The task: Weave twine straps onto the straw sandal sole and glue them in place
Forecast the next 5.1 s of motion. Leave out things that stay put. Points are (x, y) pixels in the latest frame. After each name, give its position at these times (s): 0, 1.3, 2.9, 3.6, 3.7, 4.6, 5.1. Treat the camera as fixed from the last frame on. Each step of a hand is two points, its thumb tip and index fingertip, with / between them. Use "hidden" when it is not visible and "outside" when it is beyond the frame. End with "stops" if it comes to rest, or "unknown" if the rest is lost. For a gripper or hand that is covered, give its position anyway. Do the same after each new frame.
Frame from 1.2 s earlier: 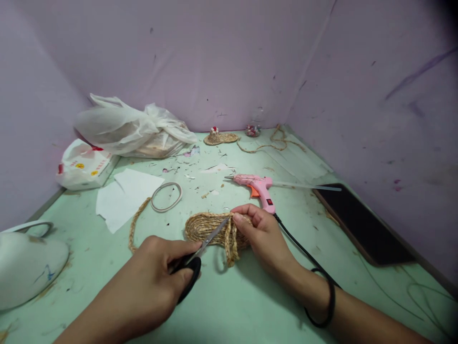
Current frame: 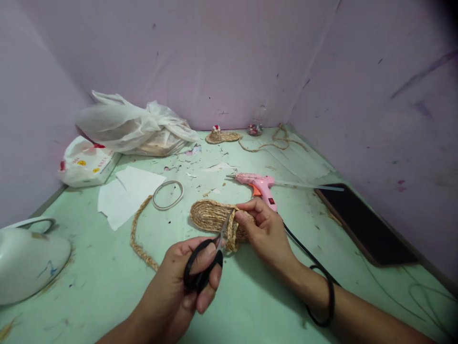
woven straw sandal with twine straps: (219, 220) (213, 234) (215, 227) (218, 230) (217, 229) (215, 283) (212, 286)
black-handled scissors: (215, 248) (196, 254) (215, 252) (196, 254) (168, 235) (153, 213) (153, 213)
left hand: (218, 243)/(223, 248) (182, 274)/(182, 281) (217, 274)/(218, 268) (182, 274)/(191, 258) (156, 239)/(158, 221) (217, 244)/(217, 249) (208, 241)/(208, 251)
right hand: (235, 212)/(239, 213) (226, 217)/(229, 216) (229, 216)/(231, 215) (231, 215)/(234, 217) (230, 215)/(232, 215) (218, 241)/(219, 223) (216, 239)/(219, 225)

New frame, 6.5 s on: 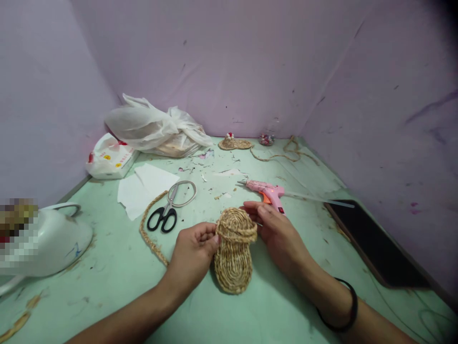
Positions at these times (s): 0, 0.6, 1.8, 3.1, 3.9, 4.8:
woven straw sandal with twine straps: (234, 250) (243, 250) (235, 258) (240, 260) (228, 247) (223, 243)
left hand: (226, 240)/(229, 237) (212, 225)/(217, 225) (213, 234)/(220, 237) (222, 228)/(227, 228) (218, 226)/(214, 225) (221, 225)/(213, 216)
right hand: (254, 208)/(244, 210) (250, 229)/(244, 214) (237, 240)/(238, 219) (236, 233)/(236, 219) (240, 224)/(242, 209) (241, 221)/(239, 228)

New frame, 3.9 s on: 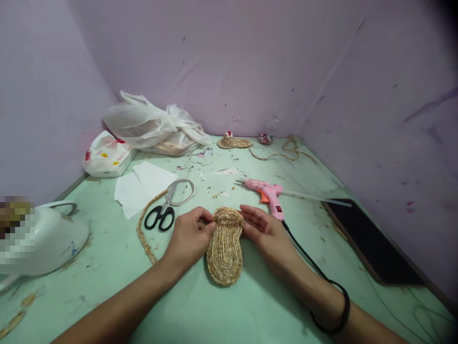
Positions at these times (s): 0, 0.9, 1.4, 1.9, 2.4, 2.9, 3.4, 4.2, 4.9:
woven straw sandal with twine straps: (225, 246) (221, 242) (225, 224) (226, 216) (224, 213) (225, 224) (235, 226) (229, 230) (225, 240)
left hand: (216, 225)/(212, 224) (219, 224)/(211, 215) (226, 238)/(226, 228) (226, 229)/(229, 230) (225, 229)/(228, 230) (211, 221)/(214, 223) (216, 222)/(214, 221) (210, 231)/(216, 235) (210, 245)/(219, 246)
right hand: (238, 223)/(240, 208) (238, 220)/(237, 227) (235, 223)/(235, 229) (233, 222)/(237, 229) (234, 220)/(237, 226) (235, 218)/(244, 207) (236, 221)/(241, 206) (243, 230)/(243, 220) (239, 249)/(231, 255)

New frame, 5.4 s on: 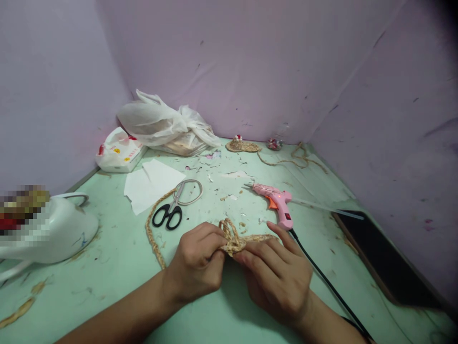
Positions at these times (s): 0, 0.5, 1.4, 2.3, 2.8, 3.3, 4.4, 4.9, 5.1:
woven straw sandal with twine straps: (235, 243) (237, 241) (247, 232) (250, 228) (253, 229) (252, 237) (253, 253) stops
black-handled scissors: (172, 205) (172, 205) (172, 205) (151, 187) (178, 202) (252, 201) (215, 216) (215, 215) (214, 212)
left hand: (220, 246)/(230, 251) (218, 242)/(230, 247) (204, 212)/(205, 205) (150, 196)/(149, 193) (174, 187)/(188, 198) (209, 207)/(209, 205) (199, 211)/(218, 211) (203, 209)/(218, 213) (198, 211)/(213, 215)
right hand: (247, 256)/(237, 259) (241, 256)/(235, 258) (250, 237)/(251, 229) (253, 222)/(246, 208) (255, 224)/(246, 211) (254, 234)/(243, 219) (257, 244)/(242, 230) stops

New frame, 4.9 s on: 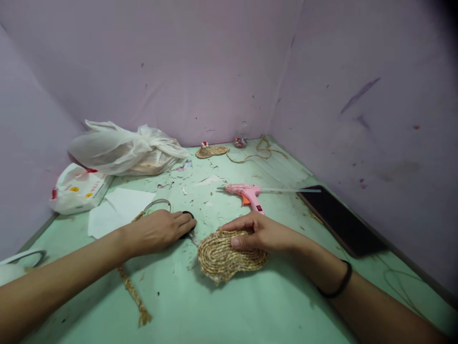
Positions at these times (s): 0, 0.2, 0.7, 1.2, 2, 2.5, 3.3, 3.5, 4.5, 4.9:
woven straw sandal with twine straps: (230, 255) (231, 255) (232, 253) (227, 253) (221, 261) (220, 246) (209, 257) (208, 266) (210, 251) (210, 254)
black-handled scissors: (190, 230) (188, 227) (156, 209) (183, 251) (192, 262) (144, 212) (135, 212) stops
left hand: (179, 227)/(196, 226) (174, 231)/(192, 230) (154, 220)/(161, 206) (166, 275)/(186, 241) (173, 281)/(197, 251) (138, 223)/(142, 211) (194, 258)/(191, 246) (182, 269)/(187, 243) (198, 238)/(189, 232) (199, 240)/(191, 240)
right hand: (230, 247)/(217, 235) (232, 249)/(218, 234) (232, 248)/(219, 235) (226, 248)/(219, 237) (224, 259)/(215, 257) (223, 246)/(223, 236) (213, 277)/(213, 259) (220, 235)/(224, 229) (216, 244)/(221, 228) (215, 242)/(218, 232)

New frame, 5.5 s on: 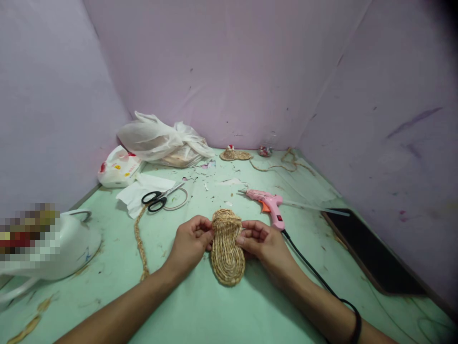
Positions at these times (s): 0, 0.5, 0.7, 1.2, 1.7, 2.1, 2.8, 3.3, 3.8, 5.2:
woven straw sandal with twine straps: (228, 247) (226, 250) (238, 258) (233, 262) (225, 257) (225, 256) (230, 261) (233, 263) (241, 286) (236, 305)
left hand: (218, 233)/(212, 230) (218, 237)/(214, 223) (208, 228)/(209, 219) (229, 243)/(224, 242) (230, 244)/(225, 245) (228, 246)/(225, 248) (230, 243)/(225, 244) (230, 243)/(227, 242) (233, 256)/(229, 254) (228, 265)/(228, 264)
right hand: (235, 239)/(241, 228) (236, 241)/(242, 233) (241, 247)/(240, 236) (239, 248)/(237, 236) (239, 252)/(233, 248) (239, 251)/(235, 252) (240, 256)/(235, 233) (235, 248)/(230, 243) (235, 250)/(235, 254) (239, 256)/(242, 254)

